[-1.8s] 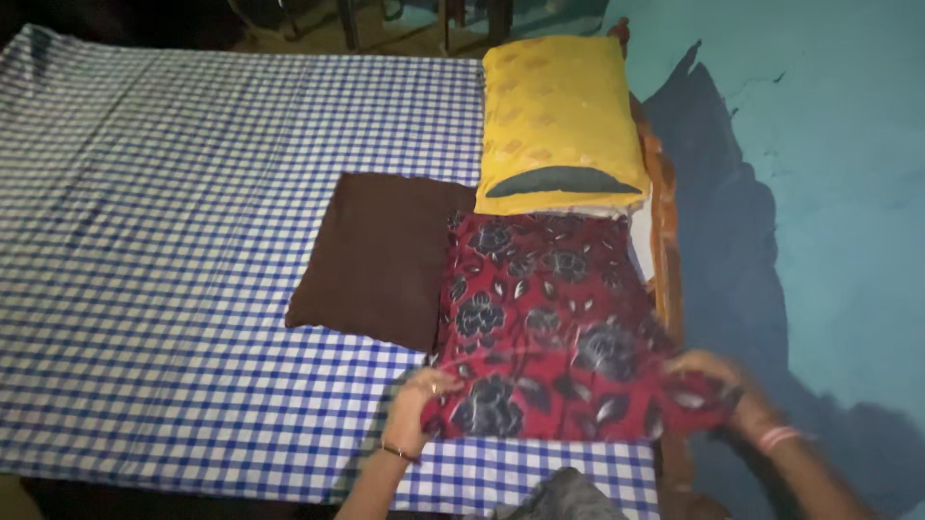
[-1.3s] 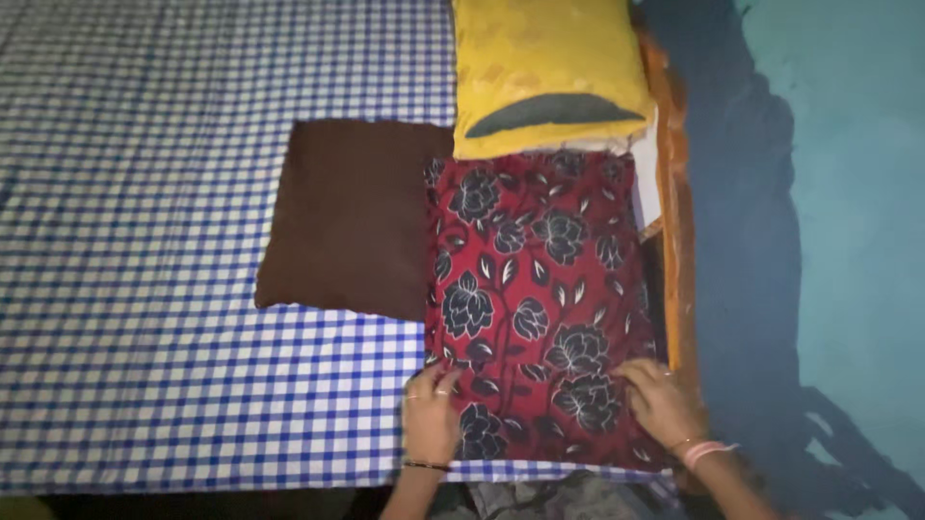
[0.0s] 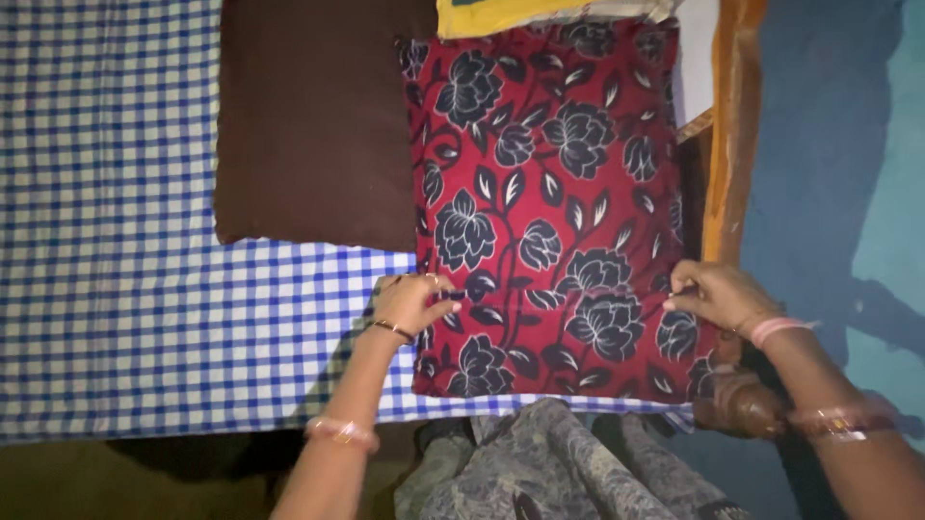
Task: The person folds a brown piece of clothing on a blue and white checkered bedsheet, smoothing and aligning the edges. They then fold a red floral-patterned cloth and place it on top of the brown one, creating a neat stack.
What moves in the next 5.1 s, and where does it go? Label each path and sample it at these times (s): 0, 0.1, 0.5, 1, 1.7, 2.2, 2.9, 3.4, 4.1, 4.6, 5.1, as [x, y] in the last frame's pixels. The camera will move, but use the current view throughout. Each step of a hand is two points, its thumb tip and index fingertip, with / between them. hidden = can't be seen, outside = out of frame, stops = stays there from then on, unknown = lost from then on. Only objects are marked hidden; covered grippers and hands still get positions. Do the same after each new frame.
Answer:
brown cushion: [321, 108] [321, 108] [321, 108] [321, 108] [321, 108] [321, 108] [321, 108] [321, 139] [321, 122] [266, 131] [247, 155]
left hand: [455, 308]/[447, 291] [460, 310]/[451, 290] [553, 319]/[534, 269] [550, 198]/[539, 148] [590, 129]/[577, 80] [476, 68]/[451, 40] [275, 115]/[233, 94] [209, 152]/[216, 184] [265, 216]/[284, 256] [138, 200]/[197, 214] [170, 249]/[212, 252]
right hand: [663, 310]/[678, 296] [661, 301]/[671, 286] [538, 310]/[535, 268] [575, 205]/[572, 161] [641, 95]/[662, 66] [648, 102]/[671, 67] [656, 108]/[674, 80] [613, 118]/[624, 90] [322, 1]/outside [271, 11]/[322, 34] [242, 66]/[288, 67]

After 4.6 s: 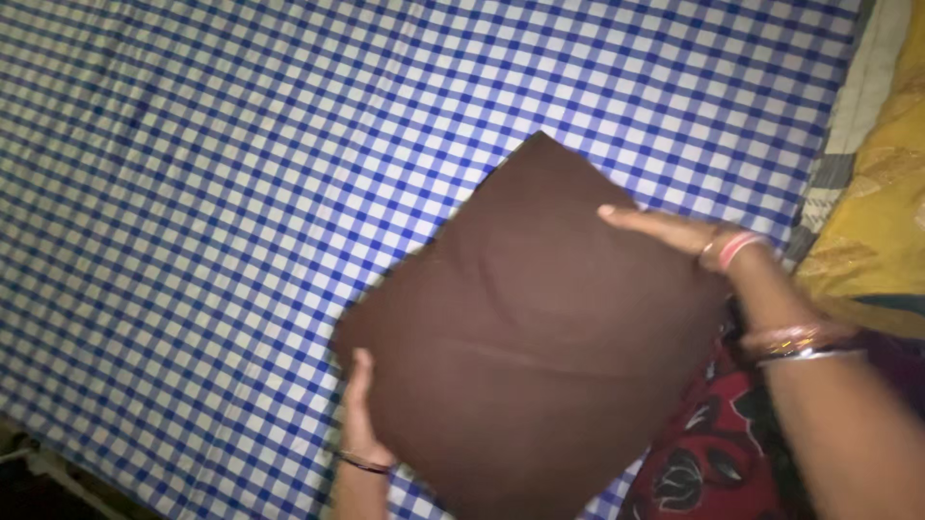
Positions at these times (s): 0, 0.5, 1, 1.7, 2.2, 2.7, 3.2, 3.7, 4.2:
brown cushion: [532, 335] [499, 354] [780, 487] [864, 491] [841, 497] outside outside outside outside
left hand: [357, 353]/[390, 350] [353, 388]/[381, 381] [412, 489]/[434, 472] [501, 514]/[513, 504] [661, 447]/[661, 437] outside/[879, 514] outside outside/[735, 509] outside
right hand: [605, 214]/[616, 216] [572, 302]/[580, 263] [879, 414]/[869, 321] [884, 350]/[878, 302] [893, 418]/[896, 350] outside outside outside outside

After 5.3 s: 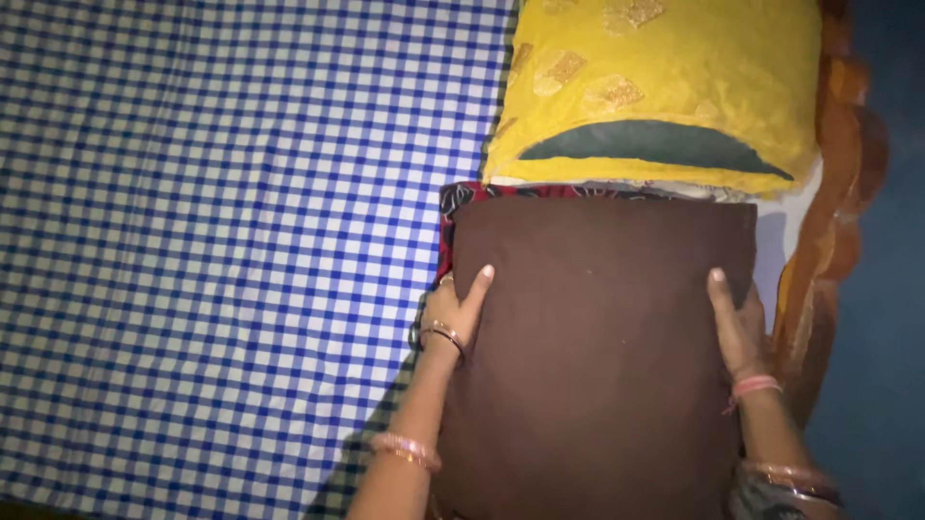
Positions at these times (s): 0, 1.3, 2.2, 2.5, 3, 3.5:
brown cushion: [596, 361] [593, 325] [595, 289] [592, 289] [600, 304] [594, 299]
left hand: [488, 271]/[466, 272] [516, 312]/[477, 298] [481, 322]/[485, 316] [490, 340]/[489, 325] [507, 348]/[464, 340] [494, 219]/[478, 233]
right hand: [712, 270]/[734, 260] [691, 272]/[721, 266] [703, 327]/[694, 337] [666, 413]/[650, 408] [732, 365]/[755, 384] [699, 204]/[716, 214]

